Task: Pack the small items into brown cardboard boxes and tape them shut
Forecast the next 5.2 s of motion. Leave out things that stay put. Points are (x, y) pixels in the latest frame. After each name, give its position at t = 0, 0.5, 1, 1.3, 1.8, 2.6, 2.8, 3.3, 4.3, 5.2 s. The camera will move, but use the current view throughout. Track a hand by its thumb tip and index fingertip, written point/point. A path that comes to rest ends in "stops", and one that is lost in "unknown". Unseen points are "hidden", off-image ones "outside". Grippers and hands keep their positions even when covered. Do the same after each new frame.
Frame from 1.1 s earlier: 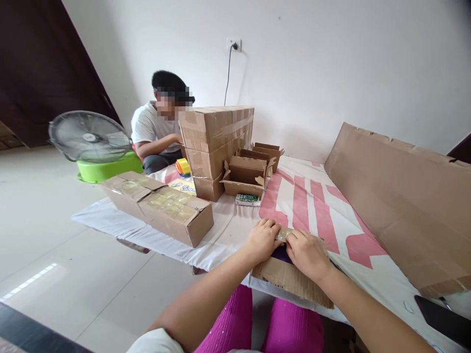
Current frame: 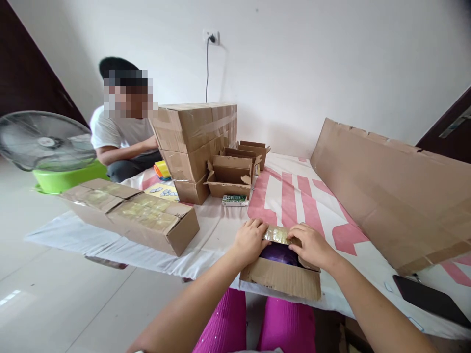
dark utility knife: hidden hidden hidden hidden (326, 264) (308, 248) (304, 240) (307, 239) (310, 238) (306, 238)
left hand: (270, 242)/(269, 228) (269, 242)/(269, 228) (286, 248)/(292, 243) (286, 244)/(286, 243) (280, 246)/(282, 226) (281, 248)/(281, 229) stops
right hand: (292, 244)/(288, 242) (293, 245)/(290, 231) (298, 247)/(294, 233) (296, 247)/(293, 233) (332, 272)/(330, 262) (319, 259)/(303, 236) (323, 248)/(301, 233) (322, 245)/(299, 234) (325, 243)/(302, 232) (315, 243)/(297, 231)

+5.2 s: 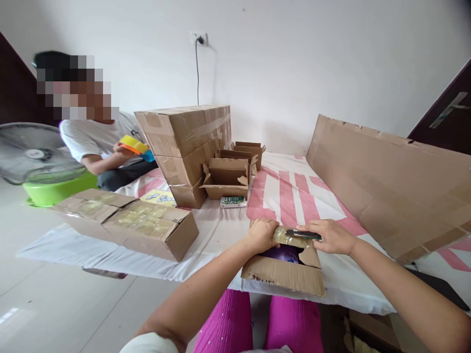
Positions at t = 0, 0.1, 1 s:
dark utility knife: (305, 235) (304, 233) (296, 226)
right hand: (314, 239)/(296, 228) (307, 236)/(295, 225) (297, 225)/(291, 219)

